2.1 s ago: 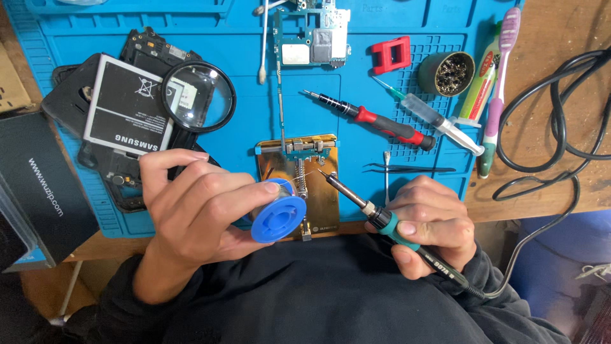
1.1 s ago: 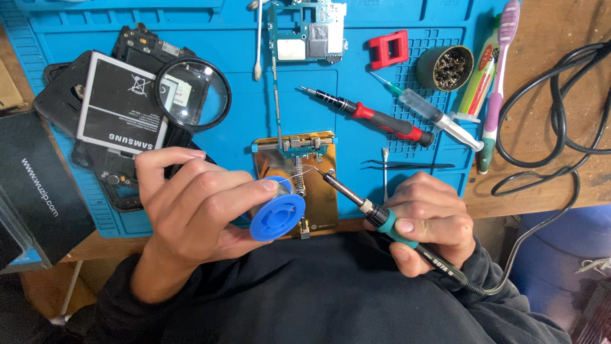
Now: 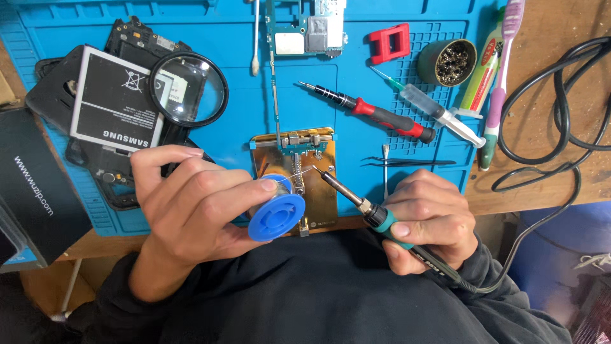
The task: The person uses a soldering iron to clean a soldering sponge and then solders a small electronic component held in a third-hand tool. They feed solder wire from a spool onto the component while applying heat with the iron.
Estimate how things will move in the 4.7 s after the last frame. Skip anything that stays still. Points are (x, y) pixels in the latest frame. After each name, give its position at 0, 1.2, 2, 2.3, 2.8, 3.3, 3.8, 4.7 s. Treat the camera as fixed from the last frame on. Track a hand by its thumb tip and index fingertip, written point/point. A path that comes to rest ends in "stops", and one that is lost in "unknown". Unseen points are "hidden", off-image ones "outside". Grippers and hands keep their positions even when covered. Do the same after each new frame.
soldering iron with green grip: (382, 221) (379, 223) (379, 223) (378, 223) (400, 211) (384, 201) (378, 199) (377, 199)
blue solder wire spool: (275, 209) (276, 209) (278, 209) (277, 210) (264, 215) (257, 215) (256, 212) (259, 208)
left hand: (290, 216)/(267, 182) (293, 217)/(268, 181) (291, 216)/(270, 183) (293, 212)/(270, 183) (283, 226)/(256, 186) (282, 240)/(243, 184) (278, 231)/(242, 183) (277, 218)/(251, 179)
right hand: (387, 245)/(400, 228) (385, 245)/(395, 231) (385, 247)/(395, 231) (385, 245)/(395, 231) (402, 232)/(428, 215) (391, 223)/(409, 204) (383, 221)/(402, 201) (381, 219)/(399, 201)

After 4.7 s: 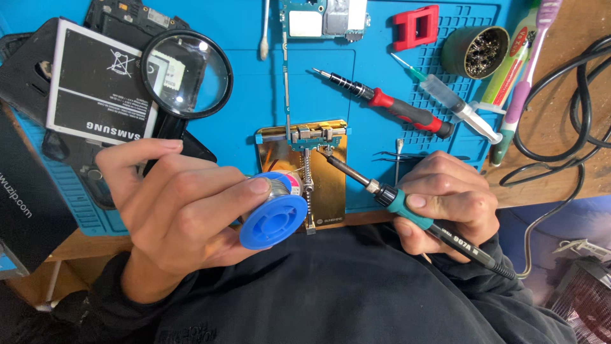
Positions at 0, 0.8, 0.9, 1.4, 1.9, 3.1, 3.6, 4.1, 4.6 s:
soldering iron with green grip: (393, 200) (395, 198) (396, 198) (397, 198) (408, 209) (405, 214) (406, 210) (397, 199) (396, 199)
blue solder wire spool: (272, 213) (273, 212) (273, 212) (274, 211) (286, 205) (293, 203) (290, 205) (278, 206) (278, 204)
left hand: (292, 224)/(263, 181) (292, 225)/(263, 181) (293, 227)/(263, 180) (292, 233)/(259, 179) (304, 213)/(279, 174) (312, 206)/(288, 174) (311, 215)/(286, 172) (300, 209)/(269, 173) (301, 204)/(269, 175)
right hand: (397, 221)/(419, 203) (398, 218)/(421, 202) (398, 220)/(422, 202) (401, 220)/(423, 201) (413, 232)/(435, 211) (410, 238)/(426, 214) (409, 233)/(434, 213) (399, 222)/(421, 202) (399, 223)/(420, 202)

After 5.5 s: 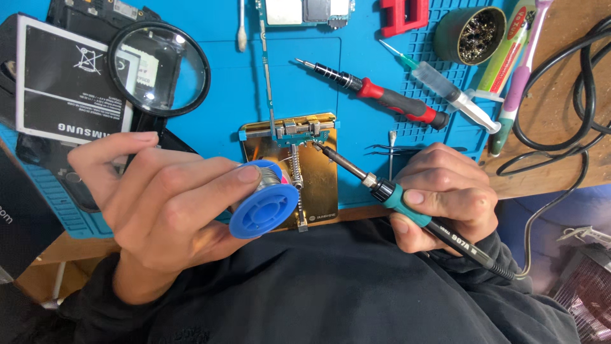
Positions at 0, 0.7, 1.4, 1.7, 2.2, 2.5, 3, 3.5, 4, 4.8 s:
soldering iron with green grip: (390, 194) (393, 194) (387, 194) (387, 193) (397, 198) (397, 208) (398, 208) (396, 210) (395, 210) (402, 198)
blue solder wire spool: (264, 202) (264, 202) (266, 202) (267, 200) (272, 200) (279, 198) (280, 198) (282, 198) (282, 197) (262, 202)
left hand: (287, 200)/(250, 172) (288, 202)/(254, 173) (287, 194)/(255, 171) (286, 196)/(256, 167) (295, 203)/(265, 168) (301, 201)/(274, 166) (302, 202)/(275, 165) (305, 198)/(278, 165) (306, 202)/(278, 163) (286, 217)/(246, 171)
right hand: (394, 218)/(415, 197) (396, 219)/(420, 197) (390, 217)/(413, 197) (390, 217)/(413, 197) (399, 224)/(423, 199) (403, 233)/(421, 208) (403, 233)/(422, 209) (400, 235)/(421, 211) (400, 234)/(420, 212) (406, 222)/(431, 201)

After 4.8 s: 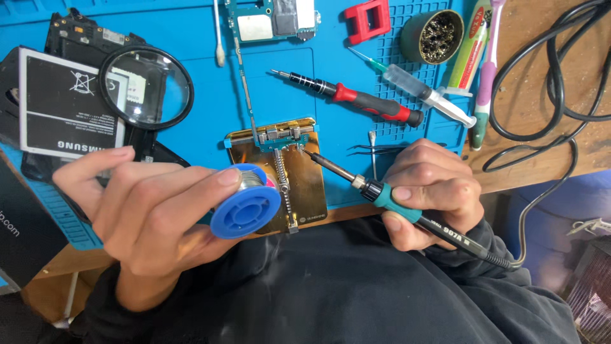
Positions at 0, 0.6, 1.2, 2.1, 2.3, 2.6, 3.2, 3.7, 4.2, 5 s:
soldering iron with green grip: (380, 194) (374, 193) (372, 191) (375, 192) (374, 192) (371, 191) (368, 191) stops
right hand: (385, 216)/(406, 195) (380, 214)/(399, 195) (378, 213)/(396, 193) (380, 214)/(399, 193) (379, 214)/(401, 192) (377, 214)/(396, 192) (372, 213)/(393, 192) (368, 212)/(387, 194) stops

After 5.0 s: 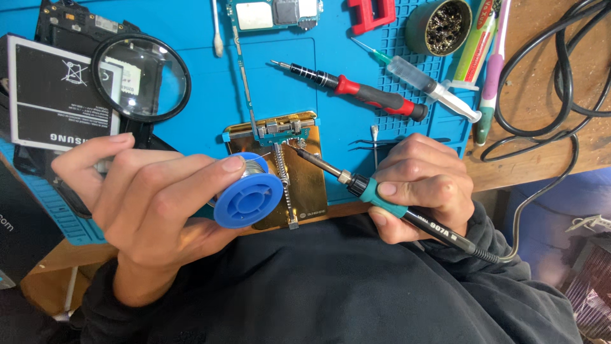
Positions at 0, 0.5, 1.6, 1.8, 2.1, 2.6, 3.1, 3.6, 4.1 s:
soldering iron with green grip: (367, 189) (369, 185) (375, 188) (377, 186) (391, 189) (413, 195) (411, 192) (410, 188) (410, 203)
blue solder wire spool: (247, 192) (248, 192) (245, 192) (243, 192) (208, 186) (149, 234) (153, 196) stops
white desoldering wick spool with pink label: hidden hidden hidden hidden (254, 188) (254, 188) (254, 188) (241, 192) (270, 225)
left hand: (268, 218)/(233, 162) (270, 218)/(232, 162) (268, 207)/(230, 161) (267, 212)/(226, 161) (253, 210)/(185, 154) (188, 271)/(117, 192) (202, 256)/(191, 206) (246, 181)/(215, 198) (243, 237)/(252, 238)
right hand: (372, 210)/(391, 191) (373, 206)/(392, 188) (382, 210)/(401, 189) (382, 209)/(402, 187) (399, 213)/(416, 191) (418, 220)/(447, 200) (416, 219)/(437, 195) (419, 219)/(423, 198) (404, 255)/(390, 230)

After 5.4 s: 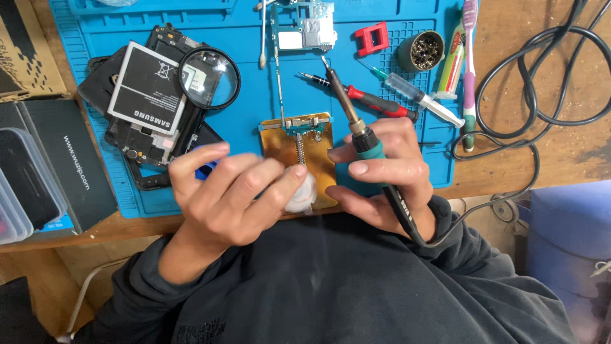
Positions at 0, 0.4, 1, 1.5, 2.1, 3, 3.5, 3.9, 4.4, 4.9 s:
soldering iron with green grip: (369, 149) (355, 164) (355, 173) (365, 174) (426, 164) (370, 177) (369, 176) (367, 175) stops
white desoldering wick spool with pink label: (298, 191) (304, 193) (308, 196) (314, 201) (288, 165) stops
left hand: (297, 165)/(298, 169) (295, 169)/(302, 173) (319, 175)/(314, 173) (333, 198)/(321, 196) (290, 162)/(292, 170) (297, 160)/(290, 168) (293, 159)/(292, 170) (292, 159)/(290, 170) (296, 161)/(291, 170) (291, 159)/(293, 167)
right hand: (329, 190)/(359, 171) (321, 211)/(348, 188) (333, 201)/(346, 197) (338, 202)/(351, 199) (440, 191)/(444, 161) (381, 198)/(387, 179) (379, 196)/(386, 177) (376, 195)/(384, 176) (372, 192)/(380, 175) (372, 192)/(379, 176)

